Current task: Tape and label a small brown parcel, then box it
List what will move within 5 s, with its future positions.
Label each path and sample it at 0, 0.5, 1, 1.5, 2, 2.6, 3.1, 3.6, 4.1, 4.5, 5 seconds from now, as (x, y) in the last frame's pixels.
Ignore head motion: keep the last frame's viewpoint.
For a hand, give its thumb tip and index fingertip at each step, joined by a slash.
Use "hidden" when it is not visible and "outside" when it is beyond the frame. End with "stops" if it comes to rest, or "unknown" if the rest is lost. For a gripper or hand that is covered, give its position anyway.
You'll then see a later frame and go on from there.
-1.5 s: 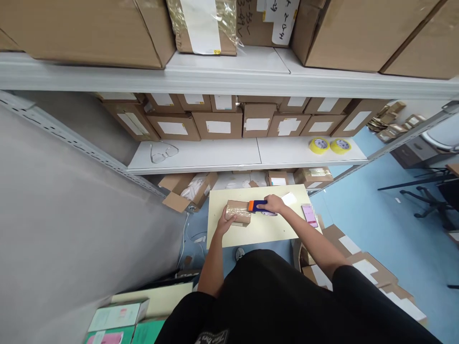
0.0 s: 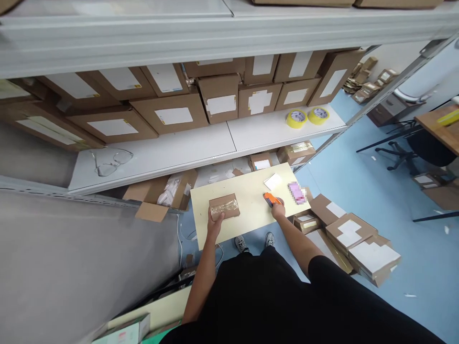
small brown parcel: (224, 207) (233, 203) (248, 197) (249, 186) stops
white shipping label: hidden hidden hidden hidden hidden (277, 176) (286, 173) (286, 171) (290, 177) (284, 176) (281, 165)
stack of white labels: (273, 182) (273, 182) (273, 182) (273, 182) (272, 179) hidden hidden hidden (317, 169) (343, 167) (339, 165)
left hand: (223, 212)/(212, 205) (222, 205)/(221, 201) (244, 206)/(240, 203) (246, 191)/(240, 187) (268, 182)/(263, 179) (274, 180)/(273, 179) (284, 179)/(285, 180) (280, 177)/(282, 178) (291, 179)/(290, 174) (289, 167)/(288, 169) (285, 166)/(282, 160)
right hand: (273, 207)/(273, 205) (245, 201)/(242, 203) unknown

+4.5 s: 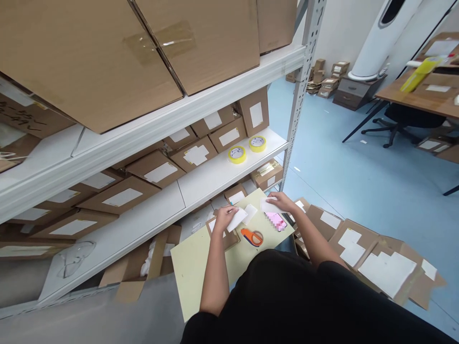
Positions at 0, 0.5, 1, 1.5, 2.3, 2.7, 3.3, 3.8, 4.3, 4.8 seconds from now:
white shipping label: (237, 219) (233, 207) (224, 209) (220, 209) (232, 224) (231, 221) (229, 219) (176, 247) (134, 295) (109, 321)
stack of white labels: (269, 205) (257, 210) (250, 216) stops
left hand: (239, 208)/(241, 209) (236, 208)/(234, 201) (224, 221)/(222, 221) (224, 223)/(223, 224) (234, 224)/(231, 220) (224, 221)/(232, 221) (227, 220)/(230, 225) (166, 253)/(175, 254) (106, 323)/(120, 315) (110, 328)/(118, 323)
right hand: (265, 200)/(265, 203) (255, 206)/(256, 209) (245, 203)/(244, 198) (237, 220)/(236, 220) (234, 222)/(236, 223) (238, 221)/(240, 221) (234, 219)/(237, 220) (216, 226)/(220, 220) (143, 270)/(153, 264) (134, 289)/(144, 292)

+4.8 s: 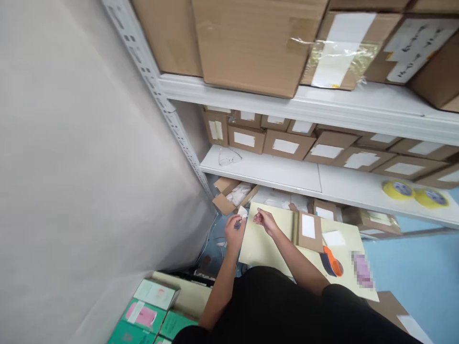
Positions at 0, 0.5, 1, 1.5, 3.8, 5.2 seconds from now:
small brown parcel: (310, 230) (310, 230) (310, 230) (310, 230) (299, 225) outside
white shipping label: (242, 213) (310, 221) (318, 231) (316, 233) (299, 229) outside
left hand: (244, 219)/(245, 220) (305, 234)/(301, 227) (312, 235)/(309, 236) (311, 238)/(310, 238) (293, 231)/(286, 217) outside
right hand: (258, 208)/(258, 215) (311, 229)/(309, 232) (324, 240)/(323, 239) (322, 242)/(324, 240) (302, 244)/(302, 237) outside

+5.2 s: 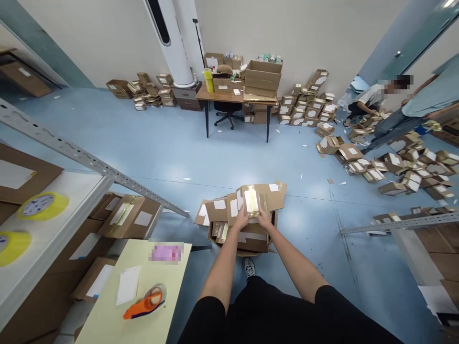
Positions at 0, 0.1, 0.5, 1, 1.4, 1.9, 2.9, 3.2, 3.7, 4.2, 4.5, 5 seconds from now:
orange and blue tape dispenser: (146, 303) (146, 303) (146, 303) (146, 303) (146, 303) (146, 303) (146, 314) outside outside outside outside outside
nearly empty clear tape roll: (156, 296) (156, 296) (156, 296) (156, 296) (156, 296) (156, 296) hidden hidden outside outside outside outside
left hand: (251, 215)/(244, 203) (254, 216)/(247, 204) (237, 211)/(230, 202) (124, 290)/(114, 280) outside outside outside outside unknown
right hand: (255, 214)/(255, 207) (254, 214)/(253, 208) (248, 208)/(249, 199) (153, 257)/(149, 243) outside outside (154, 321)/(150, 314) outside outside outside outside outside

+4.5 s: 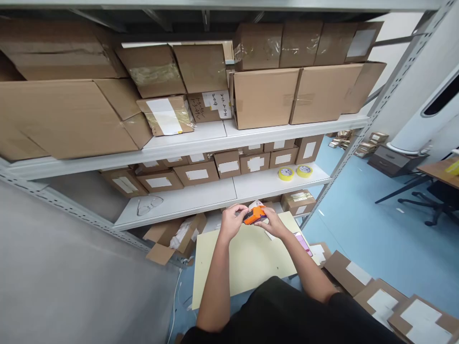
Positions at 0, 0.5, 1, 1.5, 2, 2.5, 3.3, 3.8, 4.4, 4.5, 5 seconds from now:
orange and blue tape dispenser: (255, 215) (265, 199) (263, 189) (267, 187) (259, 193) (259, 207) (263, 215) (263, 217) (274, 219) (274, 218) (276, 207)
nearly empty clear tape roll: (256, 205) (261, 195) (265, 186) (269, 178) (262, 185) (260, 198) (260, 208) (256, 210) (263, 212) (263, 211) (264, 207)
left hand: (247, 209)/(248, 212) (254, 190)/(257, 191) (264, 199)/(261, 189) (257, 207)/(255, 197) (261, 205)/(252, 195) (247, 205)/(250, 204) (246, 204)/(248, 205) (253, 198)/(256, 201) (242, 193)/(244, 196) stops
right hand: (256, 224)/(256, 211) (265, 205)/(266, 196) (266, 195)/(265, 186) (271, 190)/(268, 187) (261, 199)/(261, 193) (263, 211)/(262, 204) (268, 222)/(265, 208) (268, 225)/(263, 209) (271, 226)/(269, 211) (271, 226)/(269, 211) (270, 218)/(272, 208)

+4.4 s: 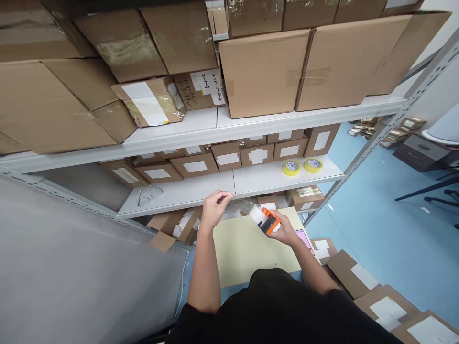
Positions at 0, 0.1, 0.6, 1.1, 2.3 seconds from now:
orange and blue tape dispenser: (269, 223) (268, 221) (272, 209) (281, 213) (269, 198)
nearly empty clear tape roll: (257, 214) (258, 213) (259, 209) (264, 207) (245, 197)
right hand: (264, 231)/(263, 213) (265, 230)/(263, 213) (263, 222)/(268, 210) (269, 221)/(272, 207) (269, 210)/(269, 196)

